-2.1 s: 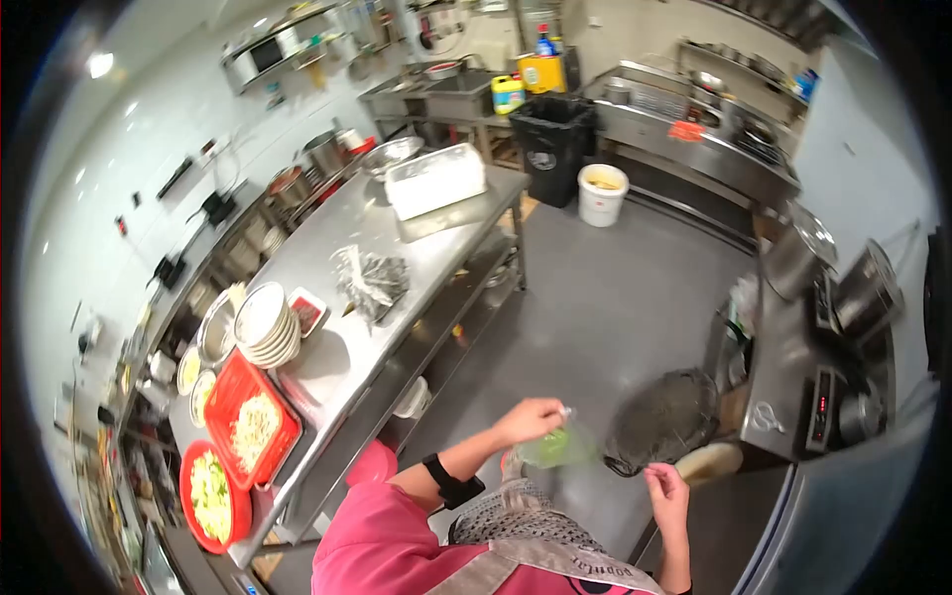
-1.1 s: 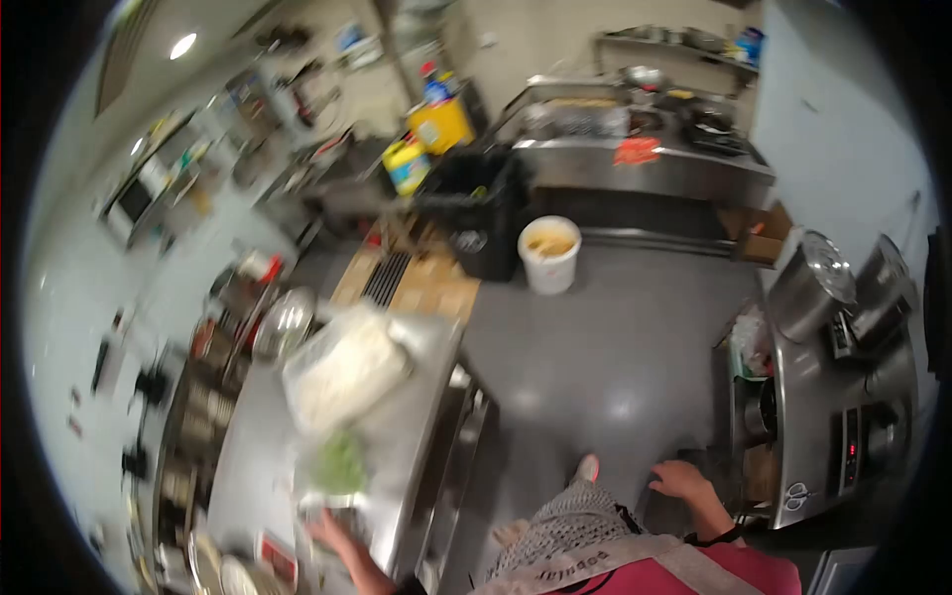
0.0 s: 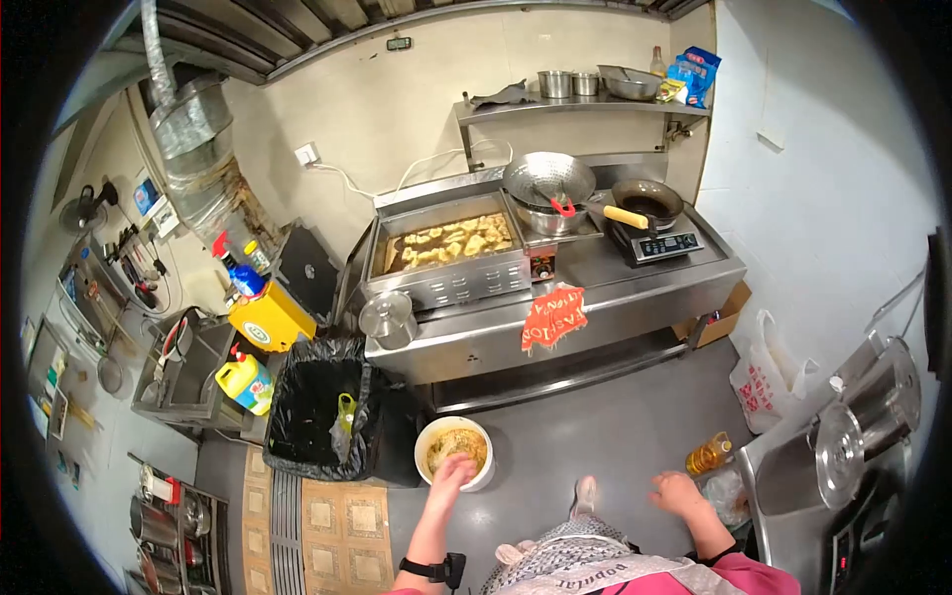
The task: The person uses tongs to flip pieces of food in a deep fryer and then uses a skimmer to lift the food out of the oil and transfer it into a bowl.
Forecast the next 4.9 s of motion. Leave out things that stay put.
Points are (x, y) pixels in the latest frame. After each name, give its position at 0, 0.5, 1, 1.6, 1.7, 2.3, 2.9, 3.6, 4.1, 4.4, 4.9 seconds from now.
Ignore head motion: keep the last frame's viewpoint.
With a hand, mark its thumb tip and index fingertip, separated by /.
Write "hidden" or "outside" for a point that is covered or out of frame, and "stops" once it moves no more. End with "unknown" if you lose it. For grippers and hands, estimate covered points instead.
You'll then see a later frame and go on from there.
metal tongs with red handles: (559, 201) (559, 201) (571, 166) (680, 188) (680, 199) (549, 183) (485, 232) (502, 216) (503, 234) (503, 222) (496, 226)
perforated metal skimmer with wooden handle: (556, 186) (556, 186) (556, 186) (550, 181) (549, 179) (420, 201) (387, 237) stops
left hand: (467, 465)/(466, 456) (461, 354)/(460, 353) (544, 245)/(549, 249) (591, 204)/(590, 208) (560, 199)/(561, 201) (423, 254)/(426, 253) (375, 285)/(379, 287) stops
right hand: (649, 496)/(654, 483) (586, 215)/(576, 232) (564, 177)/(564, 182) (676, 206)/(672, 208) (684, 209)/(674, 216) (563, 197)/(565, 196) (502, 226)/(502, 222) (516, 214)/(521, 208) (517, 233)/(518, 230) (517, 221)/(520, 218) (506, 227)/(512, 227)

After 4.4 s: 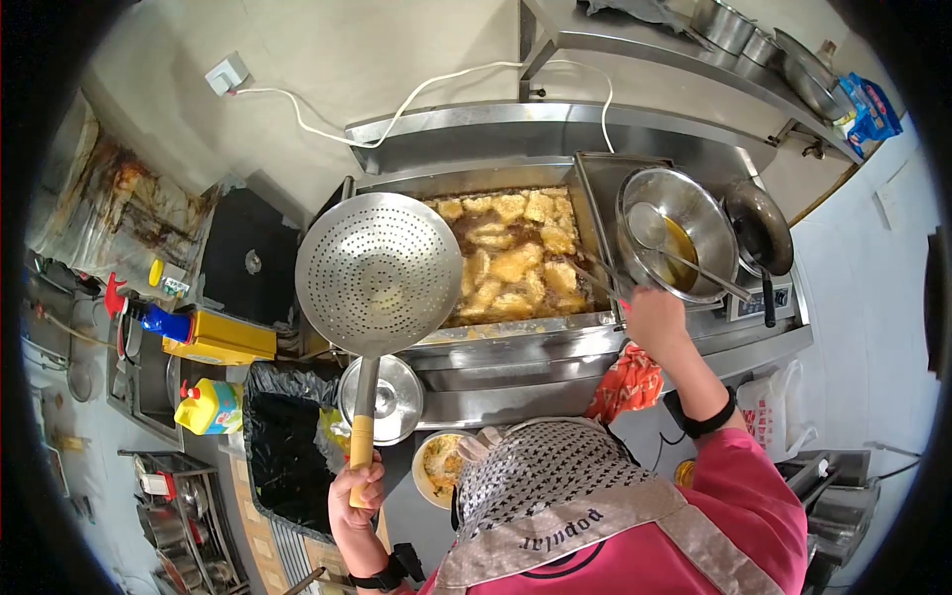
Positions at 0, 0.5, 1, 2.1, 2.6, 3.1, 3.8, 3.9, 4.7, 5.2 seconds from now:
metal tongs with red handles: (601, 280) (579, 273) (564, 242) (529, 251) (502, 275) (489, 307) (468, 297) (482, 299) (486, 273) (493, 289)
perforated metal skimmer with wooden handle: (376, 284) (373, 286) (368, 287) (362, 289) (336, 236) (335, 254) (327, 252) (328, 254) (319, 250) (333, 250)
left hand: (361, 471)/(373, 457) (360, 472)/(372, 457) (361, 474)/(373, 460) (348, 480)/(361, 465) (331, 450)/(345, 429) (335, 454)/(348, 435) (326, 458)/(338, 439) (329, 458)/(341, 439) (322, 453)/(335, 434) (330, 451)/(346, 434)
right hand: (638, 314)/(642, 304) (608, 304)/(618, 301) (579, 262)/(586, 257) (569, 281)/(587, 274) (535, 296)/(551, 290) (537, 314)/(528, 301) (526, 306)/(530, 294) (529, 308)/(542, 295) (524, 293)/(536, 283) (530, 298)/(552, 302)

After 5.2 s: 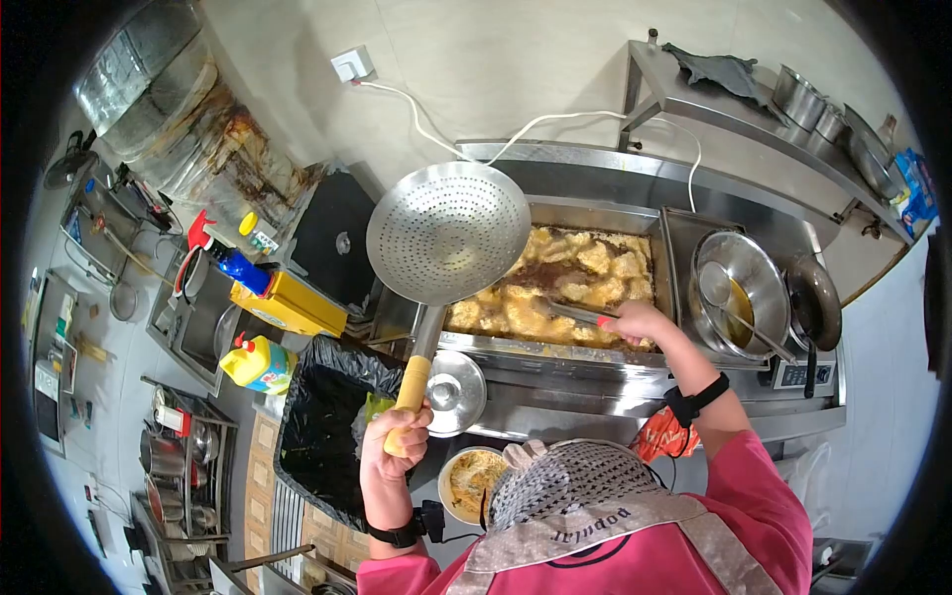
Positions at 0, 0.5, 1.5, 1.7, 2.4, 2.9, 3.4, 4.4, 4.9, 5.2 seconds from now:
metal tongs with red handles: (576, 312) (590, 305) (522, 310) (541, 288) (537, 283) (525, 297) (524, 327) (621, 307) (558, 258) (560, 272)
perforated metal skimmer with wooden handle: (446, 245) (444, 249) (438, 249) (440, 251) (435, 246) (431, 251) (439, 254) (456, 273) (431, 259) (431, 260)
left hand: (407, 415)/(426, 404) (407, 414)/(425, 403) (405, 413)/(422, 402) (408, 411)/(423, 400) (402, 414)/(419, 402) (402, 415)/(418, 404) (405, 412)/(421, 402) (407, 448)/(425, 434) (394, 443)/(410, 428) (392, 439)/(409, 424)
right hand: (606, 327)/(623, 335) (621, 328)/(622, 310) (554, 329)/(558, 313) (566, 313)/(581, 308) (556, 307)/(575, 309) (551, 316)/(567, 314) (555, 343)/(563, 332) (655, 322)/(659, 307) (594, 284)/(592, 281) (586, 300)/(592, 297)

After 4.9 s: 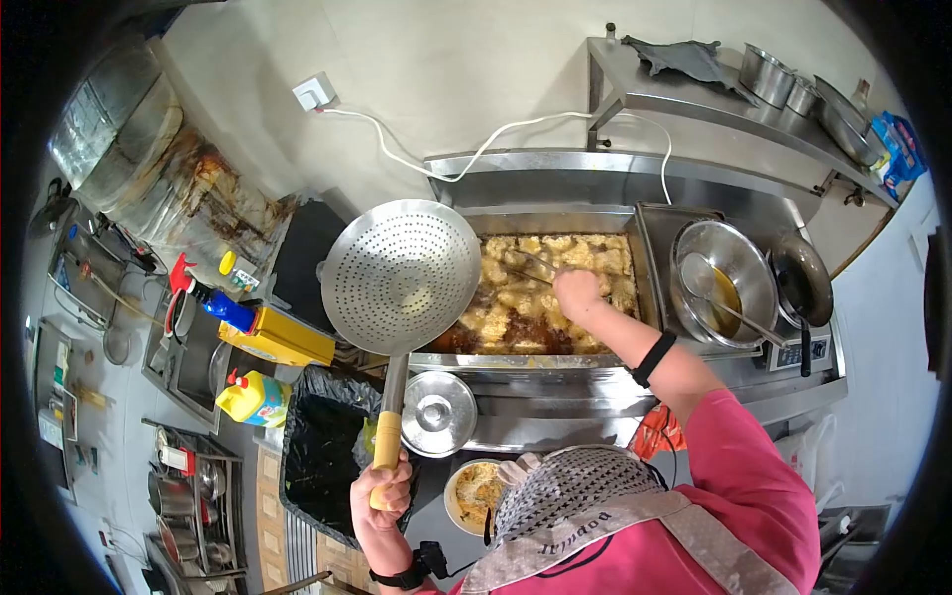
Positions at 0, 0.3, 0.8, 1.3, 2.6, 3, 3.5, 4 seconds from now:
metal tongs with red handles: (533, 269) (536, 283) (557, 251) (533, 263) (561, 266) (645, 331) (663, 320) (639, 335)
perforated metal skimmer with wooden handle: (400, 289) (400, 289) (405, 286) (400, 287) (412, 290) (444, 300) (459, 311) (462, 311)
left hand: (383, 472)/(398, 456) (381, 468)/(397, 452) (383, 461)/(401, 447) (383, 461)/(399, 445) (392, 463)/(406, 447) (410, 473)/(425, 459) (420, 482)/(435, 468) (424, 481)/(439, 468)
right hand: (571, 292)/(569, 288) (565, 308)/(571, 304) (586, 276)/(596, 275) (568, 294)/(573, 291) (588, 294)/(605, 293) (681, 342)/(684, 327) (697, 332)/(701, 316) (671, 359)/(677, 344)

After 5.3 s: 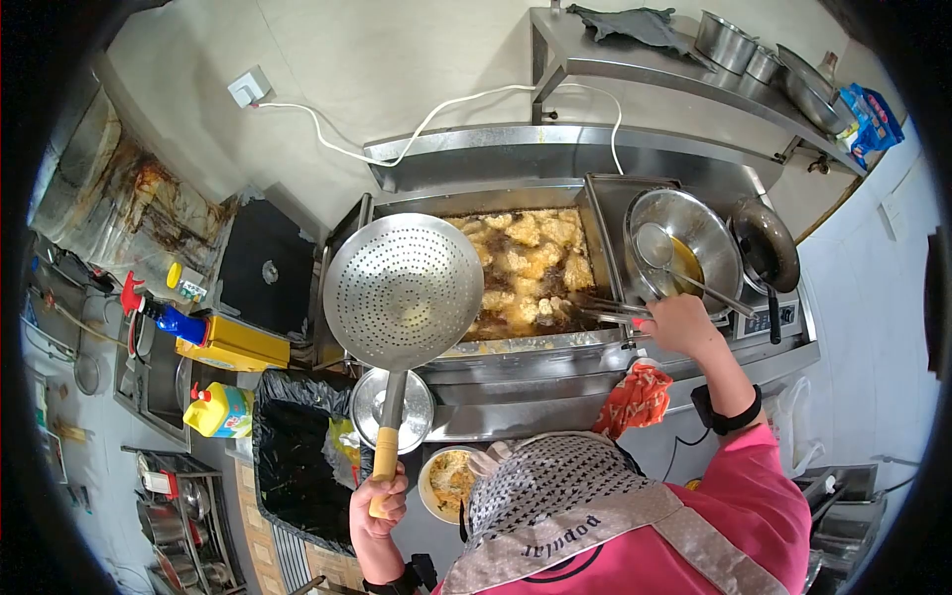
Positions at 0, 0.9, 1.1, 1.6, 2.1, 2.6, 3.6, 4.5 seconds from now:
metal tongs with red handles: (611, 311) (598, 299) (602, 281) (596, 293) (578, 247) (596, 276) (581, 309) (603, 325)
left hand: (383, 484)/(396, 469) (383, 483)/(398, 469) (382, 483)/(397, 467) (385, 481)/(399, 469) (383, 483)/(395, 468) (384, 477)/(397, 462) (387, 477)/(402, 463) (399, 465)/(415, 453)
right hand: (645, 328)/(658, 317) (624, 328)/(632, 311) (625, 318)/(630, 308) (624, 320)/(633, 312) (601, 276)/(604, 266) (611, 317)/(627, 307) (606, 333)/(614, 326) (624, 369)/(645, 340)

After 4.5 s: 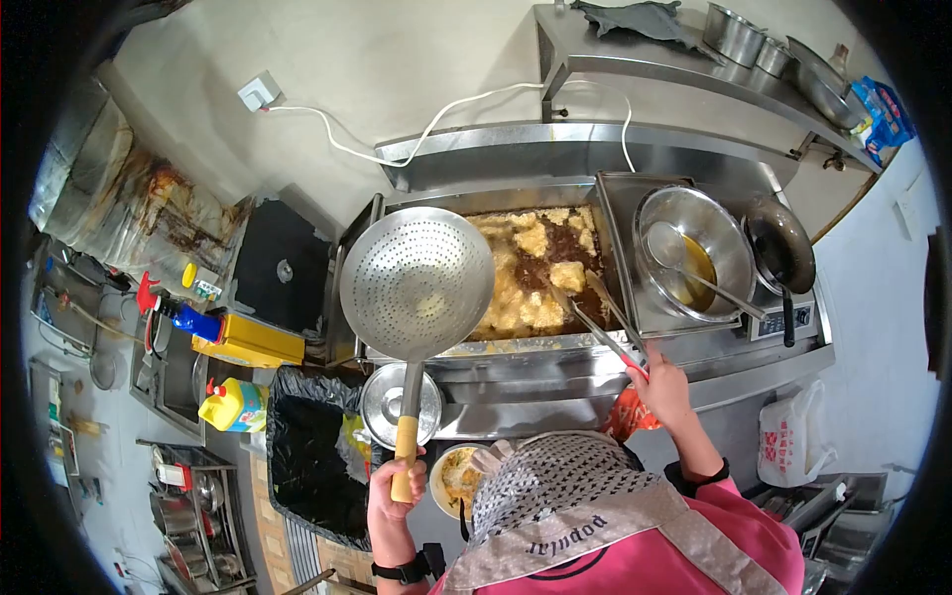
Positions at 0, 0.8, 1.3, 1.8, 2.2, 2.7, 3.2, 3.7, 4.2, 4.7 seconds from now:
metal tongs with red handles: (610, 326) (583, 314) (552, 304) (598, 315) (586, 305) (592, 327) (594, 322) stops
battered fried food piece: hidden hidden hidden (533, 286) (522, 267) (516, 280) stops
left hand: (402, 462)/(419, 450) (429, 464)/(438, 450) (427, 465)/(436, 452) (427, 465)/(436, 451) (427, 463)/(437, 450) (427, 463)/(437, 449) (430, 460)/(438, 448) (424, 451)/(440, 448) stops
right hand: (630, 372)/(652, 342) (612, 357)/(631, 340) (586, 336)/(602, 328) (632, 351)/(642, 346) (620, 344)/(634, 331) (623, 367)/(641, 355) (613, 367)/(634, 357) stops

